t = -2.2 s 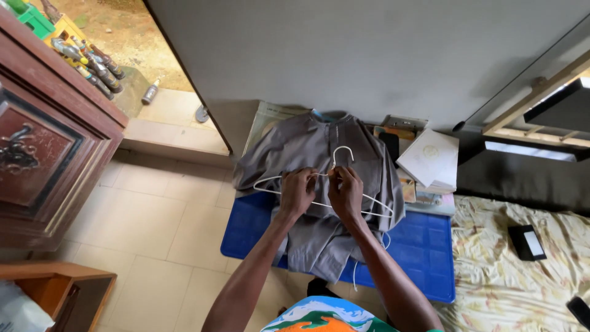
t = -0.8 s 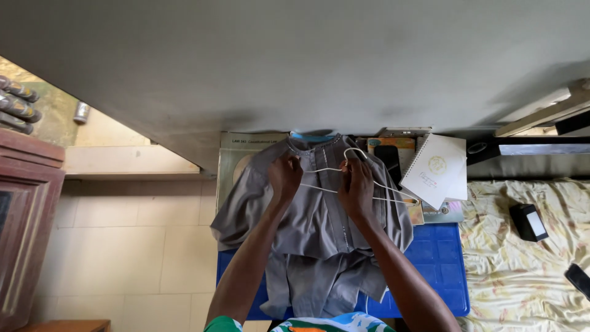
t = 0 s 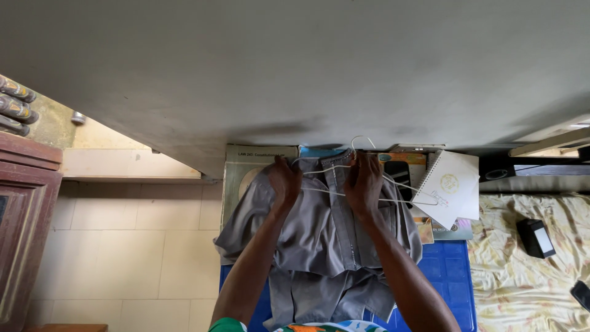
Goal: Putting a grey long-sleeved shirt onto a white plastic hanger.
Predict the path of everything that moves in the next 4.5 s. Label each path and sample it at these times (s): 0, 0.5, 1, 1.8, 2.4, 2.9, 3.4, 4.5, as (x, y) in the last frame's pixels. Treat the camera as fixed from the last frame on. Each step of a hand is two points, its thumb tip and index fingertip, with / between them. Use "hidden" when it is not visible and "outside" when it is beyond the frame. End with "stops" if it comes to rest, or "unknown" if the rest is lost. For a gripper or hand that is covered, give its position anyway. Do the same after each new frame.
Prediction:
grey long-sleeved shirt: (321, 226) (320, 232) (319, 239) (317, 244) (317, 243) (315, 242) (319, 246) (318, 249)
white hanger: (353, 178) (365, 186) (337, 190) (297, 200) (287, 203) (278, 204) stops
left hand: (295, 167)/(286, 162) (291, 175)/(285, 168) (302, 185)/(299, 179) (285, 207)/(288, 195) (281, 207)/(283, 199) (273, 206)/(272, 197) (266, 199)/(265, 194) (272, 210)/(263, 199)
right hand: (354, 164)/(353, 157) (358, 187)/(363, 162) (336, 174)/(333, 176) (316, 194)/(306, 187) (336, 171)/(324, 160) (353, 186)/(341, 184) (366, 200)/(353, 193) (366, 199)/(360, 197)

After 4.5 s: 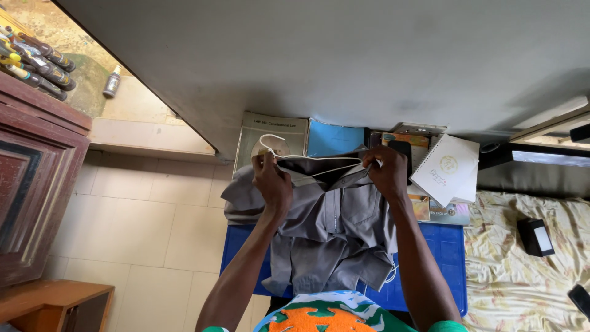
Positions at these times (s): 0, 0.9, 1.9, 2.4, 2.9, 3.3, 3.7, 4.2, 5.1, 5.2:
white hanger: (286, 165) (306, 165) (309, 178) (314, 178) (318, 176) (316, 177) (321, 175) (333, 165) (327, 167) (327, 167)
left hand: (282, 168)/(275, 155) (296, 163)/(298, 156) (303, 180)/(301, 169) (290, 167)/(289, 161) (308, 202)/(320, 190) (312, 197)/(312, 190) (323, 196)/(320, 193) (325, 194)/(328, 188) (323, 198)/(325, 191) (324, 198)/(324, 190)
right hand: (373, 165)/(367, 162) (343, 172)/(346, 155) (362, 176)/(361, 164) (360, 183)/(358, 164) (362, 180)/(360, 164) (361, 182)/(360, 166) (337, 186)/(352, 156) (336, 194)/(364, 166) (335, 200)/(337, 194) (335, 202)/(336, 195)

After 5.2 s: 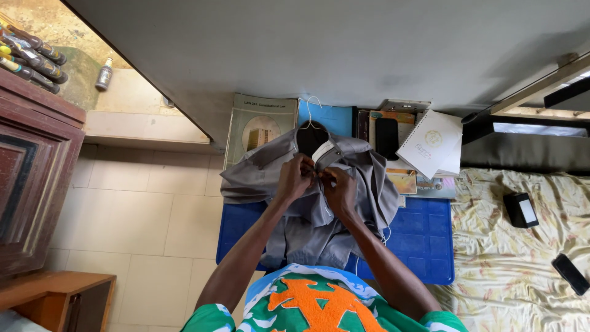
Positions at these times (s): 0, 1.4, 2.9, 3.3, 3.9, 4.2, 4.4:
left hand: (313, 173)/(312, 165) (313, 176)/(316, 164) (305, 167)/(313, 148) (306, 158)/(312, 150) (316, 160)/(320, 151) (315, 161)/(313, 147) (315, 161)/(312, 147)
right hand: (323, 176)/(324, 168) (323, 188)/(318, 177) (329, 163)/(331, 158) (331, 162)/(331, 153) (327, 162)/(329, 154) stops

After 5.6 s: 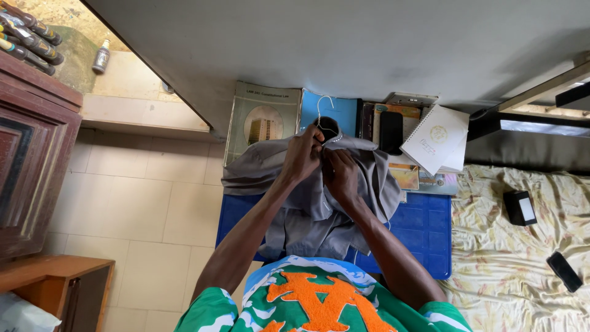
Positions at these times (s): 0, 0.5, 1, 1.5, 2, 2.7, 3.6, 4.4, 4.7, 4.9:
grey long-sleeved shirt: (315, 192) (315, 192) (312, 192) (314, 189) (324, 207) (337, 233) (292, 268) (287, 274) (308, 293) (330, 283)
white hanger: (319, 130) (319, 130) (315, 128) (320, 138) (331, 155) (365, 178) (309, 234) (296, 238) (326, 249) (350, 226)
left hand: (318, 147)/(319, 137) (318, 149)/(317, 138) (313, 164)/(318, 156) (305, 156)/(309, 142) (292, 182)/(285, 155) (294, 205)/(293, 183) (268, 216)/(279, 212) (265, 235)/(255, 231) (284, 235)/(272, 235) (306, 213)/(304, 217)
right hand: (325, 160)/(325, 151) (335, 142)/(333, 136) (312, 131)/(317, 118) (316, 129)/(323, 135) (337, 149)/(330, 142) (372, 166)/(362, 163) (326, 220)/(316, 210) (365, 232)/(350, 218) (375, 244)/(381, 225) (401, 219)/(400, 212)

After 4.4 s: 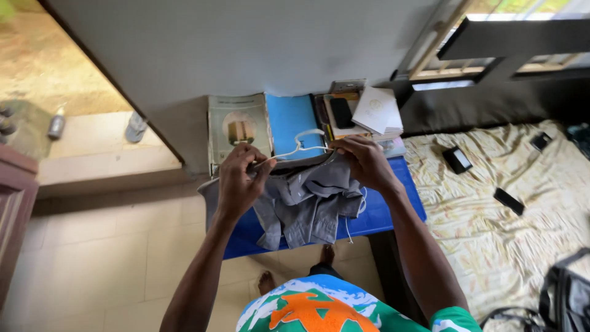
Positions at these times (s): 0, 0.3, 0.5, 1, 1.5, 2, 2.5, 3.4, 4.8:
grey long-sleeved shirt: (297, 197) (317, 192) (331, 188) (335, 181) (342, 195) (338, 251) (337, 269) outside outside
white hanger: (300, 150) (318, 136) (327, 127) (318, 117) (324, 121) (327, 160) (348, 177) (472, 308) (416, 287)
left hand: (275, 163)/(266, 165) (291, 144)/(282, 150) (302, 134)/(301, 138) (295, 130)/(303, 119) (300, 134)/(312, 123) (289, 176)/(303, 165) (301, 184)/(315, 175) outside (350, 320)/(364, 311)
right hand: (345, 154)/(332, 143) (353, 147)/(353, 129) (366, 131)/(363, 124) (379, 131)/(372, 118) (397, 140)/(389, 119) (426, 188)/(422, 166) (438, 218)/(422, 195) (546, 285)/(554, 291) (466, 281)/(455, 273)

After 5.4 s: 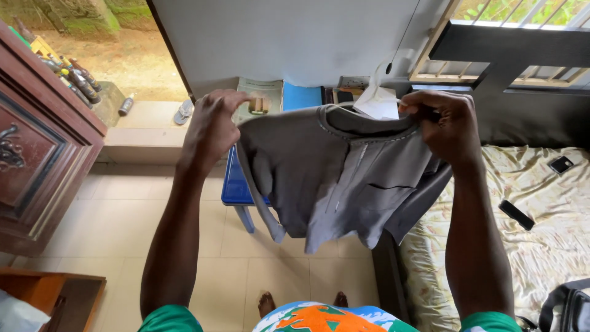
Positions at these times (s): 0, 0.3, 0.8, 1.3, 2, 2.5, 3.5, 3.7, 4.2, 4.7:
grey long-sleeved shirt: (336, 171) (341, 175) (327, 168) (320, 165) (325, 162) (336, 160) (333, 186) (323, 195) (314, 188) (317, 188)
white hanger: (374, 101) (358, 101) (351, 96) (331, 93) (305, 93) (353, 77) (317, 117) (320, 127) (312, 130) (295, 135)
left hand: (236, 120)/(258, 103) (298, 128)/(302, 123) (277, 113)/(288, 101) (268, 112)/(270, 105) (263, 146)/(261, 125) (229, 135)/(230, 122) (286, 109)/(296, 100) (299, 109)/(310, 104) (309, 120)/(337, 117) (325, 136)/(330, 131)
right hand: (423, 115)/(405, 99) (405, 110)/(392, 100) (404, 120)/(399, 113) (392, 102)/(389, 92) (414, 96)/(397, 87) (448, 104)/(432, 93) (390, 212)/(382, 195) (349, 254)/(333, 222) (248, 229)/(265, 219) (287, 175)/(278, 174)

